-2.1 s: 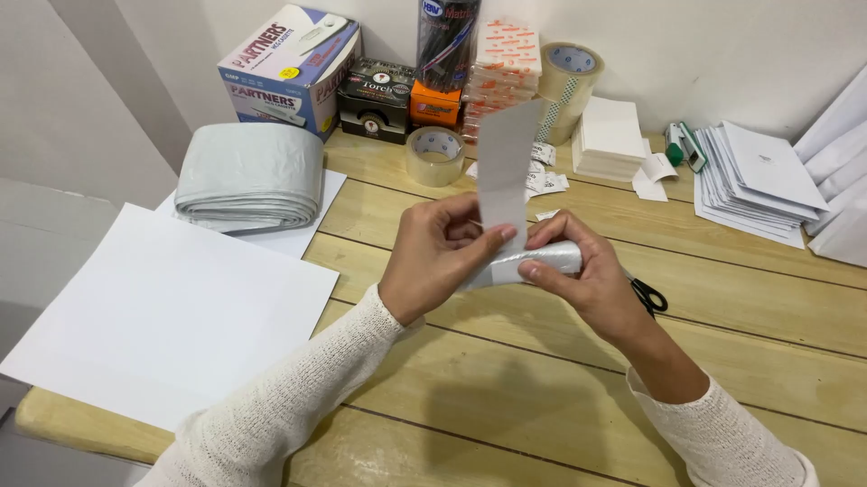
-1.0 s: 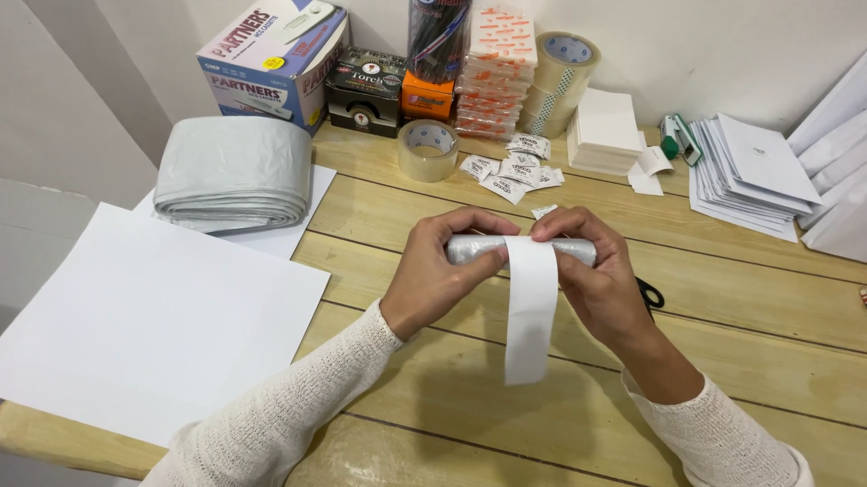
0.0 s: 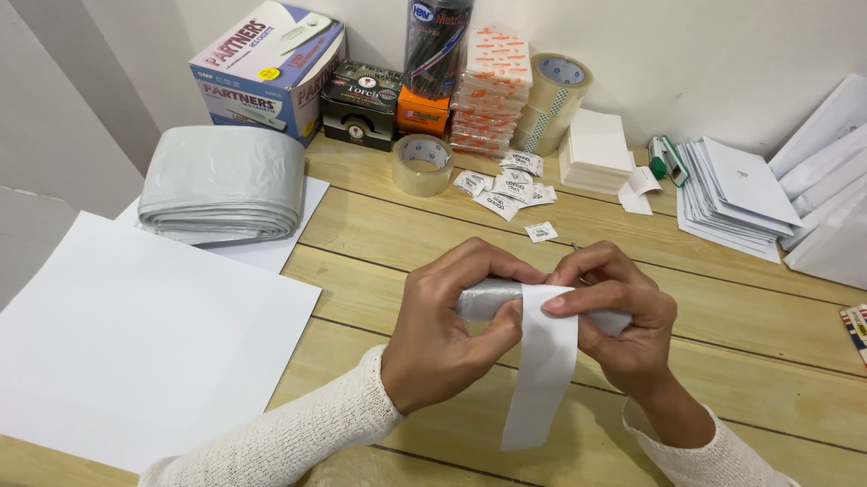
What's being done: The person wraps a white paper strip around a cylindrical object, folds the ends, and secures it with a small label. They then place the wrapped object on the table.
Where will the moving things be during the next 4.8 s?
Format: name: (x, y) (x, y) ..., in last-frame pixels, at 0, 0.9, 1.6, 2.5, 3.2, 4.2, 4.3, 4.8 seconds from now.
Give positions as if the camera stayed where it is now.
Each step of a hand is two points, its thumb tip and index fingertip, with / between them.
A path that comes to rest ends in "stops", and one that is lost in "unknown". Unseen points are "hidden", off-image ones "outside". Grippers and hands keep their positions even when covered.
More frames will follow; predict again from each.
white paper strip: (546, 349) (555, 366) (550, 354) (552, 355) (552, 351) (533, 328) (537, 331) (553, 313)
left hand: (517, 303)/(534, 282) (515, 321)/(543, 291) (526, 316)/(542, 292) (553, 320)/(548, 288) (559, 329)/(566, 288) (539, 313)/(545, 275) (542, 319)/(548, 281) (551, 330)/(557, 280)
right hand: (561, 312)/(553, 308) (566, 314)/(561, 323) (568, 320)/(556, 313) (583, 317)/(577, 292) (589, 315)/(587, 289) (569, 319)/(566, 301) (567, 318)/(568, 305) (582, 316)/(584, 296)

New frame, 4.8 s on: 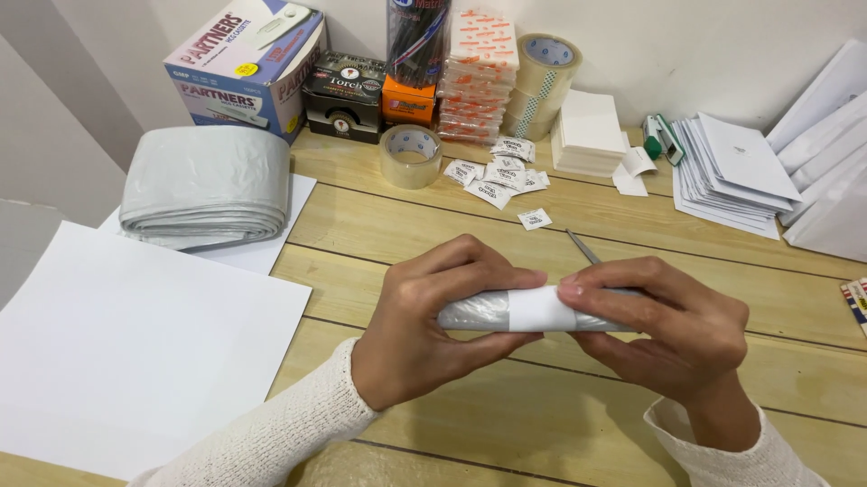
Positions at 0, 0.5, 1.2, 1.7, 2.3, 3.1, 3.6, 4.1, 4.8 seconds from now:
rolled grey plastic bag: (540, 308) (529, 301) (529, 315) (533, 319) (533, 318) (534, 318) (532, 315) (511, 261) (538, 252)
white paper strip: (540, 310) (522, 315) (515, 353) (521, 356) (521, 355) (523, 358) (522, 352) (513, 308) (554, 291)
left hand: (538, 327)/(542, 276) (522, 325)/(524, 288) (523, 340)/(526, 308) (526, 347)/(531, 311) (528, 344)/(529, 307) (528, 350)/(529, 309) (529, 345)/(527, 307) (514, 285)/(502, 263) (510, 290)/(507, 237)
right hand: (572, 311)/(573, 291) (556, 318)/(561, 286) (555, 349)/(567, 325) (565, 352)/(577, 329) (562, 341)/(578, 328) (566, 339)/(575, 325) (564, 336)/(573, 323) (575, 320)/(641, 205) (548, 271)/(547, 234)

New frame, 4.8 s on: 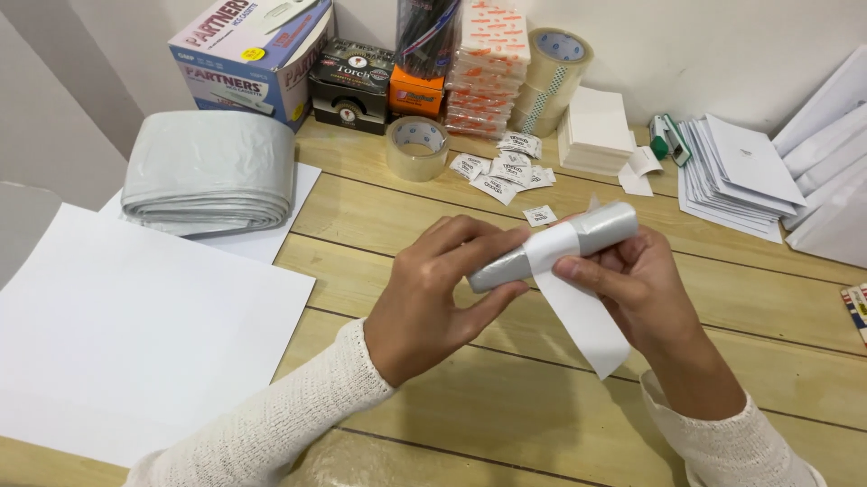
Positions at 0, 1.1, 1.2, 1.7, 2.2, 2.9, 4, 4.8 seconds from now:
rolled grey plastic bag: (554, 248) (552, 237) (552, 239) (552, 239) (555, 244) (581, 264) (574, 268) (547, 288)
white paper strip: (569, 287) (566, 275) (569, 277) (565, 275) (552, 251) (568, 268) (570, 271) (555, 293)
left hand: (527, 284)/(528, 231) (527, 272)/(523, 230) (526, 271)/(523, 230) (523, 272)/(520, 232) (521, 272)/(522, 239) (538, 291)/(552, 252) (539, 318)/(549, 310) (558, 294)/(574, 211)
right hand: (562, 267)/(561, 230) (571, 262)/(625, 181) (573, 261)/(623, 182) (573, 267)/(629, 187) (567, 278)/(639, 167) (580, 288)/(592, 254) (588, 287)/(580, 243) (552, 307)/(544, 274)

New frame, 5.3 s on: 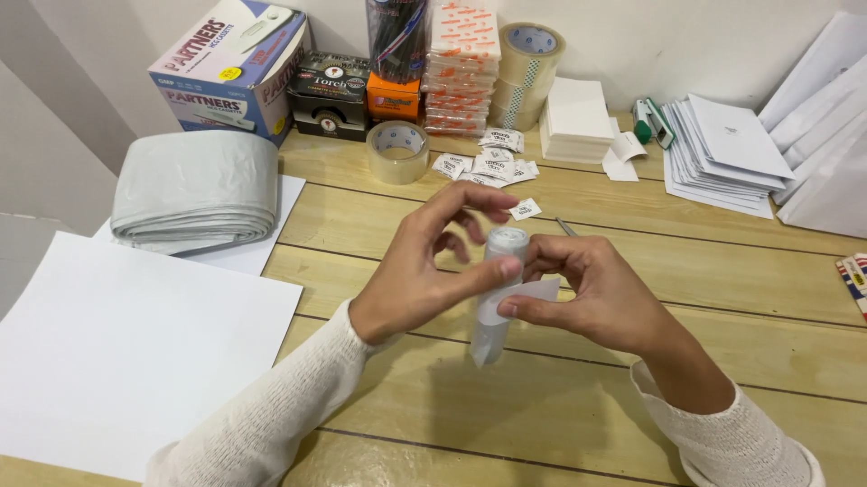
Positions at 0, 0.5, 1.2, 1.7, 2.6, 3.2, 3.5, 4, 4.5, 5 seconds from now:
rolled grey plastic bag: (497, 296) (484, 292) (490, 351) (467, 309) (478, 343) (474, 343) (472, 342) (470, 339) stops
white paper strip: (507, 300) (491, 296) (494, 374) (487, 316) (480, 352) (479, 351) (476, 353) (473, 351) (472, 351) (477, 342)
left hand: (516, 264)/(515, 205) (486, 256)/(496, 241) (486, 351)/(525, 307) (486, 338)/(483, 290) (430, 356)/(451, 349) (430, 358)/(453, 355) (428, 354)/(448, 351) (424, 344)/(442, 344) (430, 348)/(453, 334) (439, 348)/(449, 325)
right hand: (502, 312)/(503, 287) (509, 300)/(511, 282) (500, 370)/(495, 347) (483, 342)/(506, 327) (484, 347)/(490, 353) (478, 353)/(489, 356) (480, 351)/(486, 357) (484, 343)/(488, 359) (483, 345)/(489, 352) (496, 337)/(497, 347)

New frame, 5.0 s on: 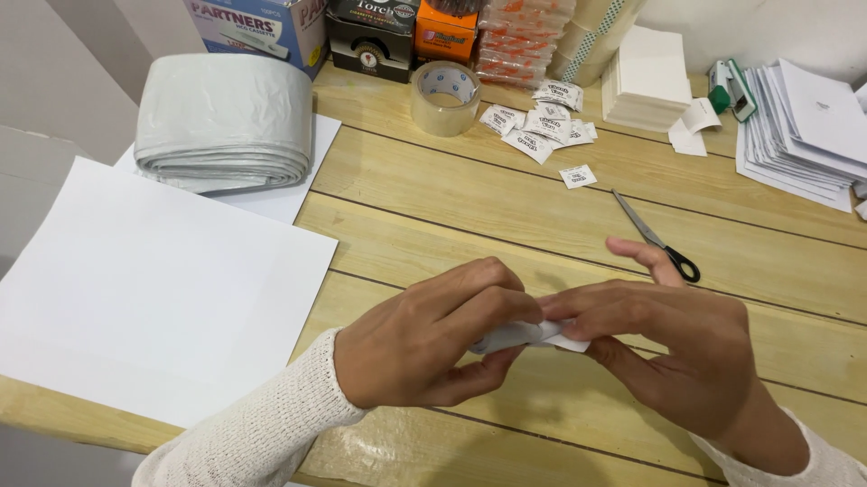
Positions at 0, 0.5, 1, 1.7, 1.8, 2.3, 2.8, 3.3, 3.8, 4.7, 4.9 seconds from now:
rolled grey plastic bag: (545, 331) (553, 335) (537, 325) (542, 304) (536, 302) (519, 292) (508, 305) (514, 290) stops
white paper strip: (558, 335) (555, 336) (550, 323) (539, 304) (534, 302) (519, 291) (504, 302) (514, 288) (504, 291) stops
left hand: (515, 338)/(534, 316) (509, 327)/(550, 337) (504, 365)/(556, 289) (513, 300)/(533, 289) (516, 291)/(523, 286) (481, 280)/(488, 283) (487, 276)/(496, 273) (504, 288)/(509, 265) (488, 287)/(485, 272) (495, 292)/(493, 275) (498, 301)/(496, 284)
right hand: (575, 329)/(578, 342) (563, 342)/(573, 329) (545, 339)/(556, 300) (537, 321)/(549, 312) (530, 319)/(539, 315) (512, 304)/(530, 274) (503, 311)/(503, 289) (511, 292)/(511, 272) (513, 277)/(503, 262) (515, 305)/(514, 281) (513, 305)/(511, 290)

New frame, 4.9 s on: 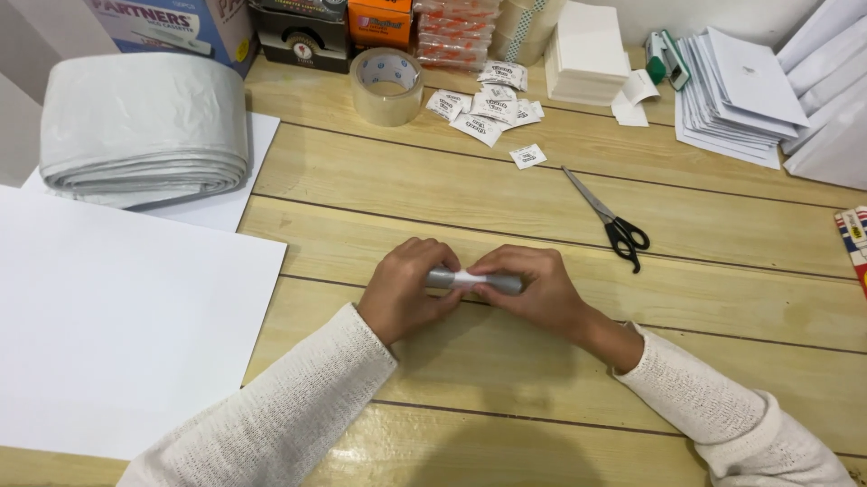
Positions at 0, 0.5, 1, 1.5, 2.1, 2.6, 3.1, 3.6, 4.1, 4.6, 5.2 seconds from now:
rolled grey plastic bag: (469, 280) (466, 286) (465, 289) (460, 293) (469, 294) (519, 301) stops
white paper strip: (467, 279) (466, 286) (464, 288) (464, 291) (468, 292) (495, 297) stops
small thank-you label: (527, 156) (527, 156) (527, 156) (527, 156) (525, 161) (542, 216) (611, 191) (604, 191) (612, 203) (614, 211) (569, 191)
left hand: (459, 288)/(455, 271) (451, 297)/(450, 295) (453, 274)/(460, 263) (454, 284)/(460, 269) (448, 270)/(458, 262) (520, 235)/(518, 211) (587, 198)/(584, 187) (586, 207)/(599, 207) (600, 202)/(590, 188) (612, 206)/(603, 197) (628, 219)/(595, 187)
right hand: (472, 290)/(469, 275) (478, 295)/(475, 297) (485, 309)/(468, 295) (485, 289)/(473, 277) (524, 170)/(534, 149) (549, 221)/(552, 167) (736, 119)/(746, 63) (632, 195)/(625, 218) (778, 190)/(672, 214) (651, 212)/(637, 206) (606, 188)/(603, 185)

